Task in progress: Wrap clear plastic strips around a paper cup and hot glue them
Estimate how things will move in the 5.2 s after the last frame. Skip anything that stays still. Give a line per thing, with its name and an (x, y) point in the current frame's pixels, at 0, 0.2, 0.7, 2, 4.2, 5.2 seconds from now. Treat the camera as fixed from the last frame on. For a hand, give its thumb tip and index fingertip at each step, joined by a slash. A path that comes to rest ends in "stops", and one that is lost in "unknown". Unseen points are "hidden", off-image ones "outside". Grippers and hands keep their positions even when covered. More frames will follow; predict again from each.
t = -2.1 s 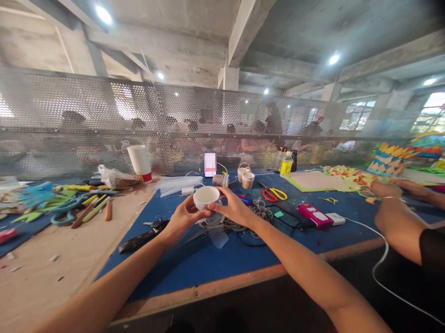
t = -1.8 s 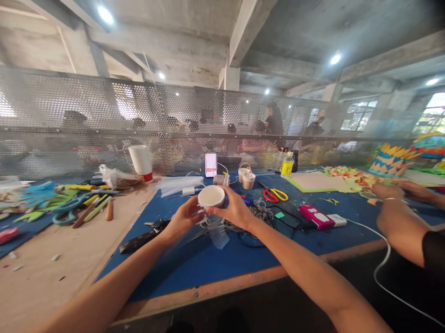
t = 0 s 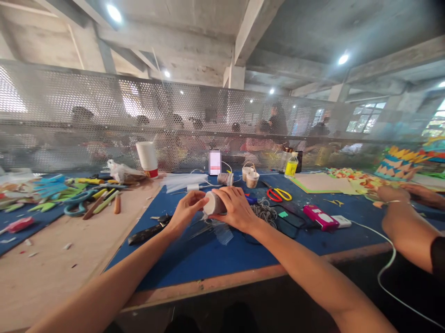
twine-wrapped paper cup: (214, 203) (218, 199) (218, 196) (211, 198) hidden (177, 192)
blue hot glue gun: (250, 198) (250, 198) (250, 198) (250, 198) (247, 188) (266, 192)
clear plastic wrapper with twine: (222, 231) (222, 231) (222, 231) (222, 231) (222, 231) (217, 216)
left hand: (208, 198)/(207, 196) (213, 205)/(212, 194) (213, 206)/(212, 194) (216, 211)/(211, 191) unknown
right hand: (210, 218)/(213, 190) (211, 212)/(216, 187) (212, 208)/(220, 186) (213, 214)/(214, 186) (253, 192)/(251, 186) (272, 200)/(271, 193)

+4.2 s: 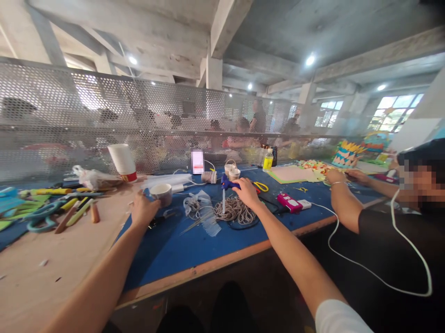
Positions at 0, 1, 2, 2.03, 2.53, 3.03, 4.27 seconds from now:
blue hot glue gun: (229, 185) (246, 187) stops
clear plastic wrapper with twine: (201, 210) (202, 212) (200, 212) (201, 213) (202, 225) stops
right hand: (234, 187)/(232, 183) (251, 193)/(250, 187) (252, 192)/(252, 187) (252, 193)/(252, 187) (252, 192)/(251, 187) stops

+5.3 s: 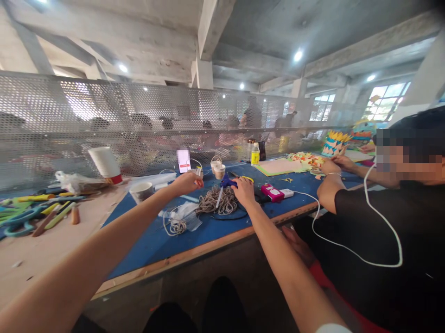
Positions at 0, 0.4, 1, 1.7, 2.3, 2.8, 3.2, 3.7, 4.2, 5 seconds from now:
blue hot glue gun: (227, 182) (227, 183) (228, 183) (237, 174) (241, 173) (238, 181) stops
thin clear plastic strip: (200, 172) hidden hidden hidden hidden hidden hidden (184, 183) (178, 188) (180, 190)
left hand: (197, 187)/(203, 188) (184, 196)/(187, 199) (181, 195)/(186, 195) (184, 195)/(183, 195) (179, 199)/(182, 199) (178, 203)/(183, 198) (177, 200)/(180, 198) (168, 192)/(172, 190) (175, 195)/(177, 194) (175, 200)/(179, 199)
right hand: (233, 186)/(232, 181) (233, 187)/(232, 182) (233, 186)/(232, 182) (241, 180)/(242, 175) (246, 176)/(246, 172) (245, 178)/(244, 176) (244, 176)/(244, 175) (209, 174)/(207, 172) (183, 174)/(181, 177) (189, 171)/(188, 171)

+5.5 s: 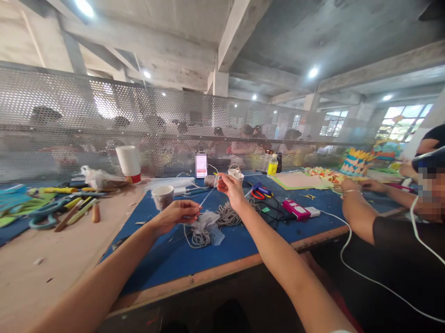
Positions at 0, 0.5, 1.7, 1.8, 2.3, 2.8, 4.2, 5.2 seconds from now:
thin clear plastic strip: (207, 196) (208, 196) (206, 197) (206, 197) (207, 197) (207, 198) (198, 201) (197, 200)
right hand: (222, 174)/(219, 175) (224, 173)/(221, 173) (214, 181)/(216, 177) (214, 181)/(216, 177) (217, 179)/(216, 179) (216, 179)/(216, 180) (199, 194)/(198, 196) (196, 200)/(197, 194)

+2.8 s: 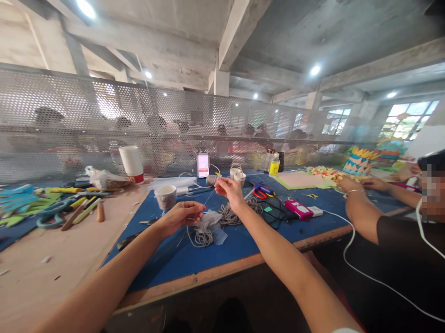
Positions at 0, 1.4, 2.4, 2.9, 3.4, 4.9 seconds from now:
thin clear plastic strip: (209, 198) (201, 200) (199, 200) (199, 199) (200, 198) (204, 189)
left hand: (205, 207)/(205, 209) (200, 205)/(201, 204) (199, 205)/(200, 204) (199, 205)/(200, 203) (200, 203)/(201, 204) (199, 199)/(199, 194)
right hand: (218, 179)/(218, 180) (201, 194)/(200, 195) (199, 199)/(200, 193) (199, 199)/(200, 193) (200, 198)/(200, 192) (209, 187)/(211, 185)

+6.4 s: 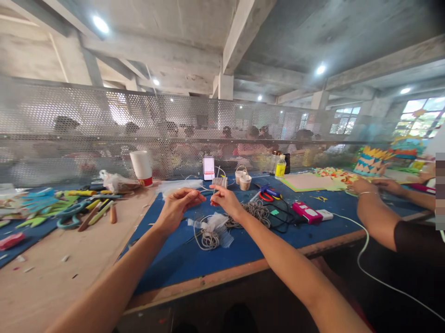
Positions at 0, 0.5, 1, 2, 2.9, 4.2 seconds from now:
thin clear plastic strip: (207, 191) (203, 189) (207, 190) (202, 195) (207, 198) (212, 204)
left hand: (198, 192)/(199, 194) (197, 193)/(198, 194) (199, 194)/(201, 194) (201, 195)/(201, 194) (209, 204)/(208, 207) (213, 210)/(215, 212)
right hand: (211, 197)/(209, 187) (208, 202)/(202, 191) (209, 206)/(198, 197) (208, 206)/(199, 198) (206, 197)/(203, 196) (211, 195)/(209, 196)

